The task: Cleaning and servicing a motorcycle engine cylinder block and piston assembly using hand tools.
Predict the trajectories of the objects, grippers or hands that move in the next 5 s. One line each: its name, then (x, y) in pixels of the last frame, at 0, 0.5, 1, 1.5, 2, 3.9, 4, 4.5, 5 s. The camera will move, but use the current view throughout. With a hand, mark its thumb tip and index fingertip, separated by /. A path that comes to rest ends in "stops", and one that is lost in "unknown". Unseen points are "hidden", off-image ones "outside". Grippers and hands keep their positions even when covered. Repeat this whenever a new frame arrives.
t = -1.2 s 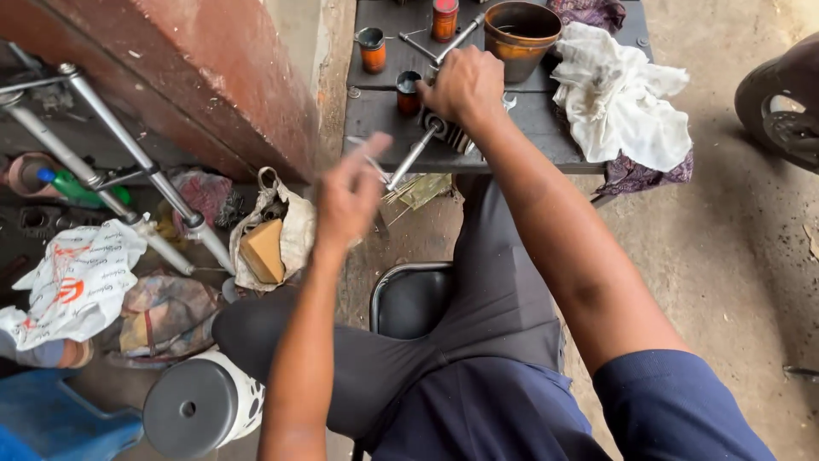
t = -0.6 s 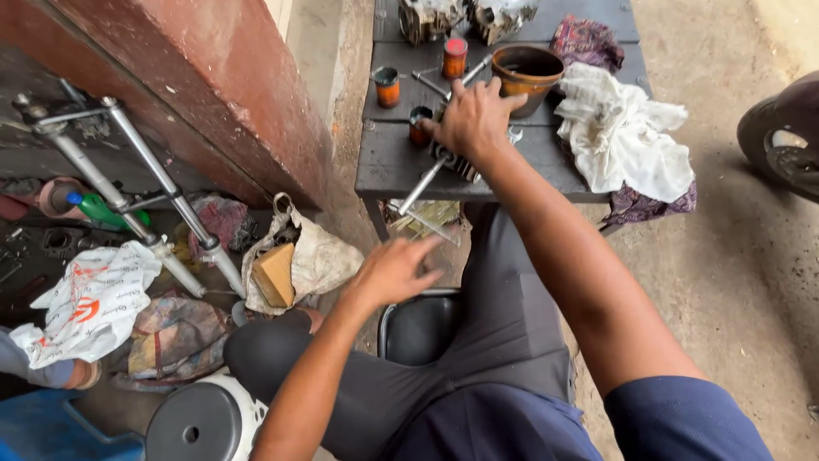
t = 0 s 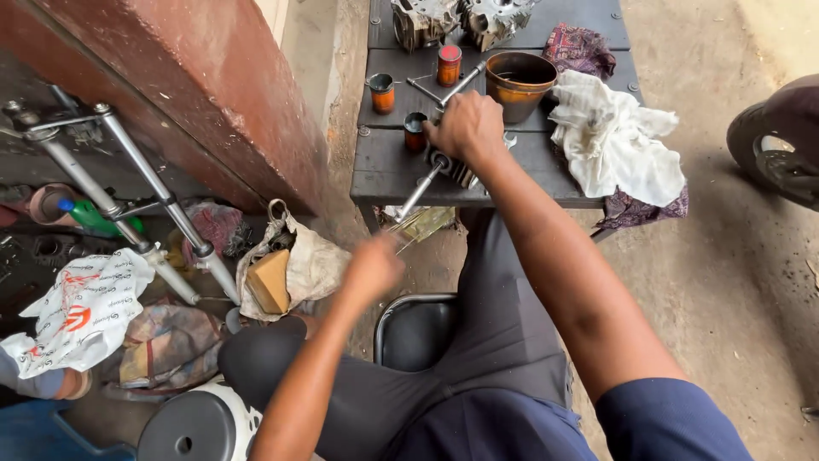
finned metal cylinder head: (457, 160) (455, 157) (456, 158) (447, 164) (446, 162) (463, 143) stops
steel open-ended spanner: (508, 147) (508, 147) (508, 147) (508, 147) (508, 147) (508, 147) (508, 147) (482, 179) (450, 130)
left hand: (403, 249)/(403, 225) (423, 244)/(427, 224) (402, 218)/(400, 204) (406, 208)/(426, 220) (415, 218)/(422, 225) (420, 206)/(413, 204) (418, 207)/(411, 203) (416, 209)/(411, 184) (422, 213)/(414, 187)
right hand: (423, 120)/(458, 120) (426, 126)/(460, 125) (424, 125)/(459, 103) (421, 143)/(448, 104) (423, 146)/(444, 109) unknown

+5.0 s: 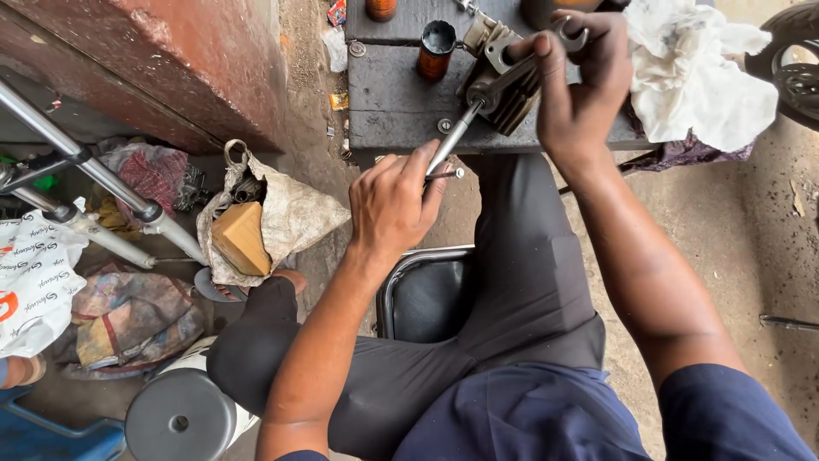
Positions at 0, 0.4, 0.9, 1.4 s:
steel T-handle socket wrench: (447, 146) (448, 145) (434, 164) (431, 170)
finned metal cylinder head: (502, 74) (492, 77) (483, 82) (478, 94)
steel open-ended spanner: (525, 67) (514, 54) (527, 74) (516, 88)
left hand: (443, 174)/(432, 139) (441, 161)/(441, 139) (381, 162)/(403, 201) (422, 187)/(425, 220)
right hand: (553, 32)/(569, 27) (510, 49)/(528, 22) (517, 70)/(529, 80) (507, 78)/(522, 79)

